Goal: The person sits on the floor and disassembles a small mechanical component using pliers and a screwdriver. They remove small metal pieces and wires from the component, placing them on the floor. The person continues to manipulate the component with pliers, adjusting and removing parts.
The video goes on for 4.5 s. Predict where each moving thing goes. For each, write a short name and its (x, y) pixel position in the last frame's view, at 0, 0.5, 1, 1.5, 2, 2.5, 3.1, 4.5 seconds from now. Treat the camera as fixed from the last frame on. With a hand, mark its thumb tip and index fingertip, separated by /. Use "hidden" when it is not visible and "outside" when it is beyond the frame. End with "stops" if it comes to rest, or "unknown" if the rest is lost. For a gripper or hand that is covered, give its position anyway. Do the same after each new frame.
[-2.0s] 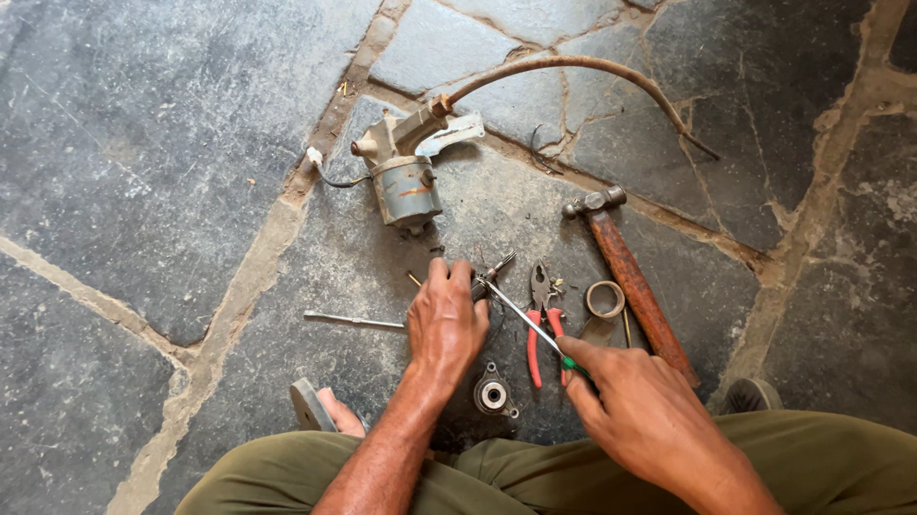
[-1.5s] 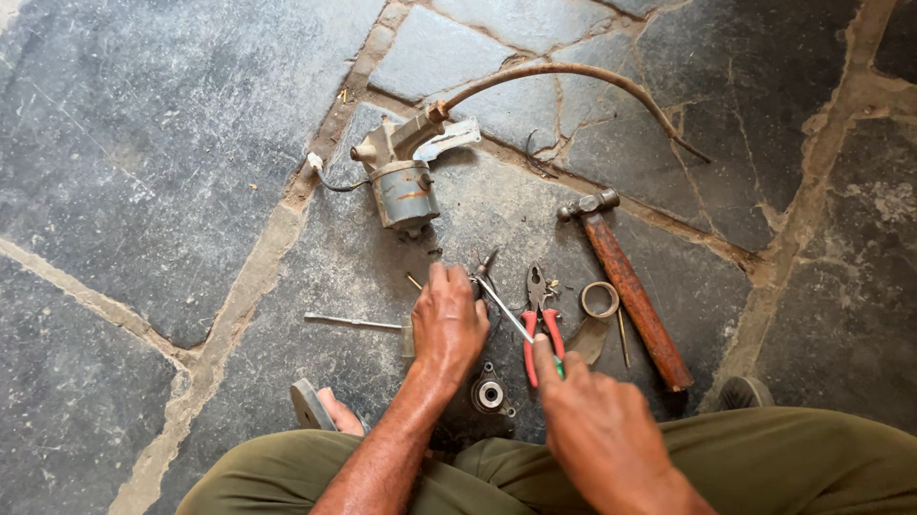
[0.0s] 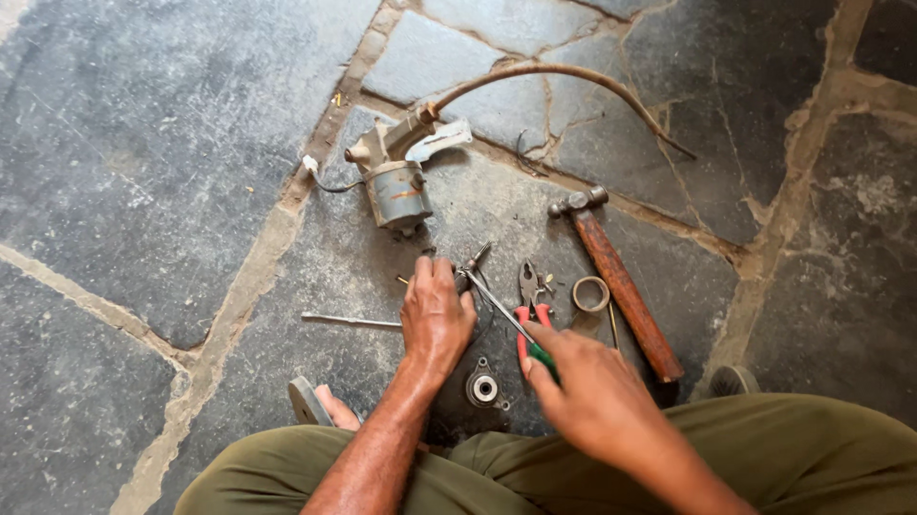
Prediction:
small motor armature with shaft: (461, 278) (460, 274) (466, 286) (490, 278) (514, 289) (522, 271) (471, 244) (477, 251)
green-handled screwdriver: (523, 332) (522, 330) (501, 299) (549, 295) (564, 317) stops
left hand: (465, 294)/(449, 278) (463, 289)/(449, 273) (471, 290)/(455, 281) (487, 288)/(476, 259) (528, 297)/(503, 263) (521, 291)/(519, 247) (450, 238)/(466, 218) (461, 233)/(491, 229)
right hand: (525, 360)/(522, 319) (526, 350)/(514, 311) (521, 340)/(510, 282) (543, 308)/(562, 292) (536, 289)/(537, 278) (540, 291)/(541, 280) (523, 357)/(545, 278) (497, 340)/(507, 324)

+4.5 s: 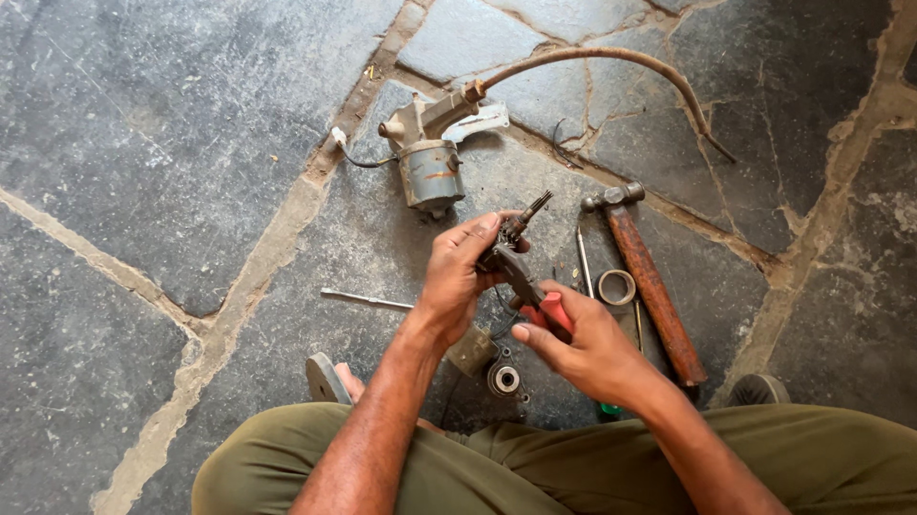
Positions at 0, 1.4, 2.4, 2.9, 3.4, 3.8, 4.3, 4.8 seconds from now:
red-handled pliers: (542, 300) (526, 309) (545, 306) (532, 304) (524, 306) (521, 306) (535, 320) (533, 320)
left hand: (491, 219)/(520, 218) (473, 206)/(502, 216) (495, 221)/(527, 224) (487, 225)/(517, 230) (484, 220)/(513, 228) (483, 218)/(508, 233) (485, 212)/(508, 200) (483, 212)/(517, 216)
right hand: (518, 331)/(528, 316) (529, 323)/(512, 323) (549, 318)/(538, 326) (529, 326)/(527, 291) (538, 313)/(520, 276) (536, 312)/(521, 274) (540, 333)/(524, 338) (546, 326)/(524, 337)

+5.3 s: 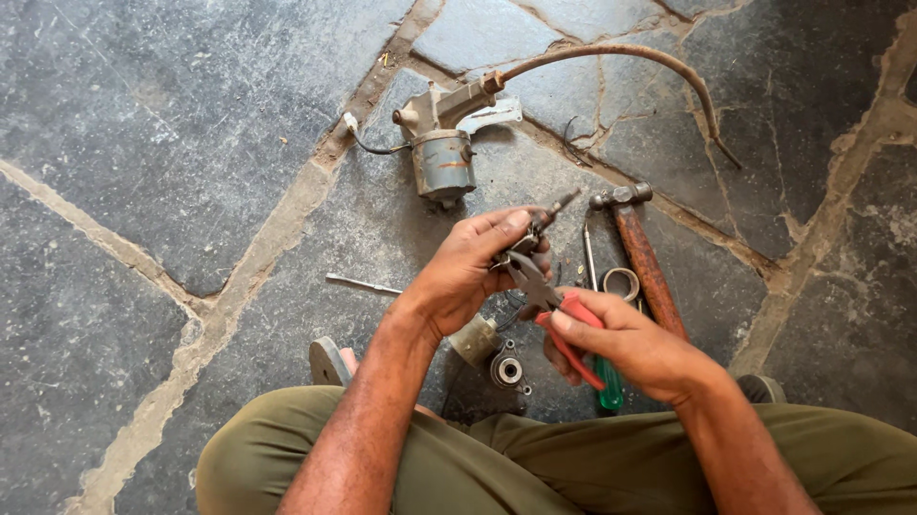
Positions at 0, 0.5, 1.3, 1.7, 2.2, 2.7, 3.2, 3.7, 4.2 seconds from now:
small motor armature with shaft: (526, 240) (513, 255) (470, 228) (475, 209) (483, 220) (485, 215) (493, 213) (444, 203) (501, 225)
red-handled pliers: (555, 308) (541, 307) (547, 304) (597, 279) (600, 287) (596, 289) (626, 276) (593, 265) (570, 271)
left hand: (519, 218)/(544, 219) (511, 229)/(526, 245) (478, 194)/(486, 211) (463, 180)/(495, 190) (463, 181)/(501, 175) (454, 181)/(500, 171) (471, 176)/(511, 162) (420, 168)/(462, 158) (476, 189)/(512, 184)
right hand: (553, 318)/(543, 332) (541, 324)/(531, 280) (560, 304)/(543, 265) (607, 284)/(593, 241) (611, 277)/(601, 240) (610, 271)/(595, 242) (627, 278)/(635, 229) (602, 274)/(597, 218) (577, 276)/(574, 219)

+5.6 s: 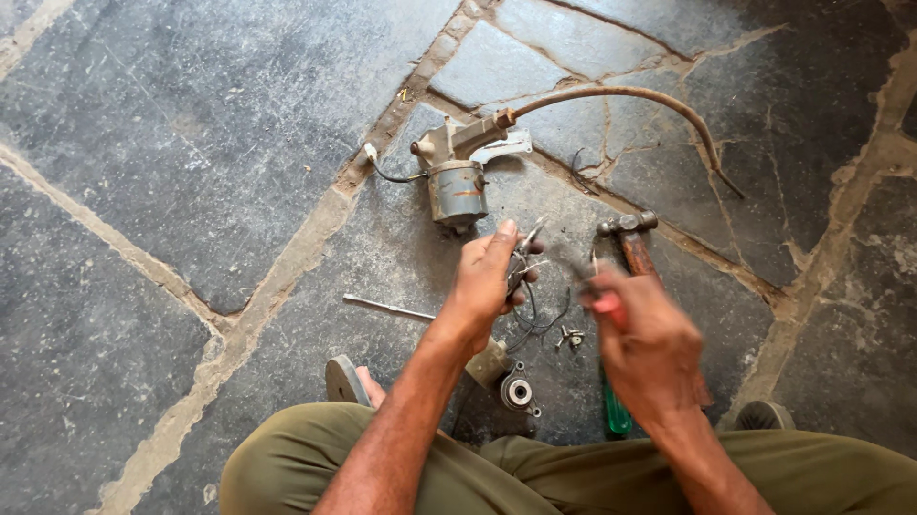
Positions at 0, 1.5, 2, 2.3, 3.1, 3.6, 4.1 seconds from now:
small motor armature with shaft: (516, 266) (517, 256) (523, 267) (528, 284) (520, 270) (526, 259) (525, 270)
red-handled pliers: (598, 295) (580, 295) (573, 315) (572, 337) (606, 286) (590, 290) (582, 303)
left hand: (510, 222)/(544, 249) (488, 207)/(544, 231) (517, 222)/(552, 257) (533, 229)/(574, 273) (510, 221)/(540, 245) (507, 216)/(540, 232) (513, 218)/(544, 248)
right hand: (596, 290)/(596, 277) (596, 298)/(584, 246) (556, 327)/(571, 340) (560, 346)/(547, 378) (603, 289)/(617, 250) (589, 305)/(605, 245) (569, 312)/(586, 301)

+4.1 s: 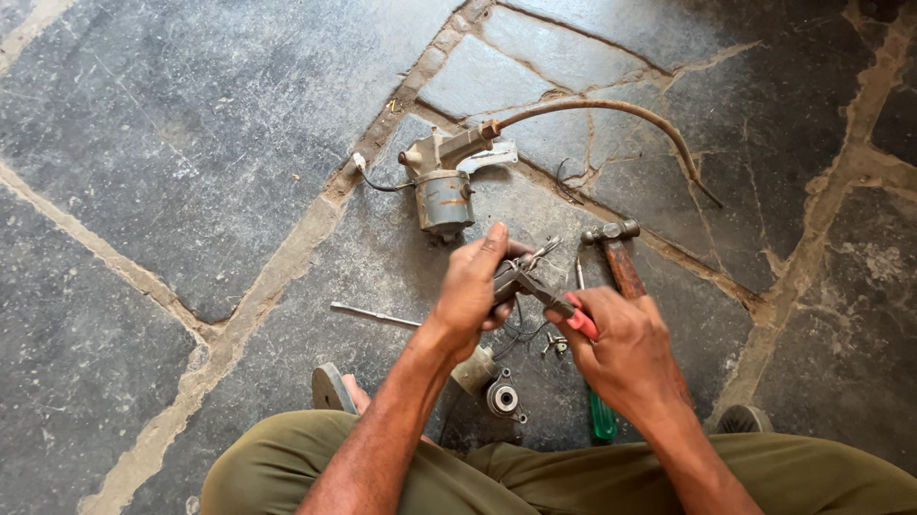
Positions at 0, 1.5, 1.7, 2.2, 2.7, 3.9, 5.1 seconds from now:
small motor armature with shaft: (512, 278) (518, 247) (520, 248) (514, 250) (523, 247) (530, 265) (492, 236)
red-handled pliers: (567, 310) (595, 311) (599, 304) (574, 302) (559, 329) (563, 324) (565, 303)
left hand: (499, 227)/(530, 257) (521, 273)/(523, 217) (522, 265)/(517, 214) (529, 261)/(516, 221) (492, 224)/(548, 218) (519, 242)/(548, 254) (502, 228)/(488, 212)
right hand: (555, 319)/(571, 309) (577, 313)/(595, 301) (590, 308)/(602, 295) (556, 313)/(547, 308) (572, 328)/(536, 357) (550, 335)/(568, 310) (551, 315)/(560, 276)

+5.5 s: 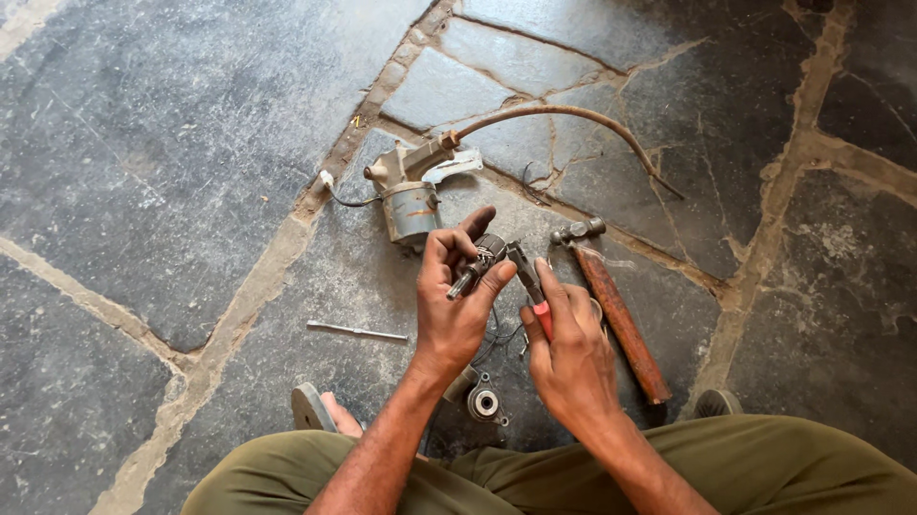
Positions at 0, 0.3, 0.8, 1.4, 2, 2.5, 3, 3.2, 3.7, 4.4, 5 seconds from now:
small motor armature with shaft: (483, 259) (488, 263) (479, 251) (467, 256) (481, 269) (458, 268) (469, 269) (478, 265) (480, 287) (477, 257) (469, 256)
red-handled pliers: (539, 303) (543, 301) (536, 307) (561, 306) (583, 295) (537, 304) (537, 306) (536, 311) (526, 335) (551, 307) (558, 288)
left hand: (512, 266)/(475, 251) (521, 275)/(483, 258) (455, 241)/(459, 240) (457, 234)/(474, 233) (475, 255)/(500, 207) (449, 235)/(480, 214) (463, 236)/(485, 228) (471, 236)/(498, 237) (477, 241)/(524, 266) (509, 269)/(484, 235) (440, 226)/(489, 226)
right hand: (524, 315)/(541, 261) (531, 313)/(546, 258) (526, 308)/(503, 299) (543, 304)/(551, 267) (559, 291)/(571, 254) (521, 312)/(526, 256) (534, 310)/(525, 257) (533, 311)/(527, 261) (521, 343)/(503, 363) (541, 317)/(527, 315) (540, 294)/(544, 260)

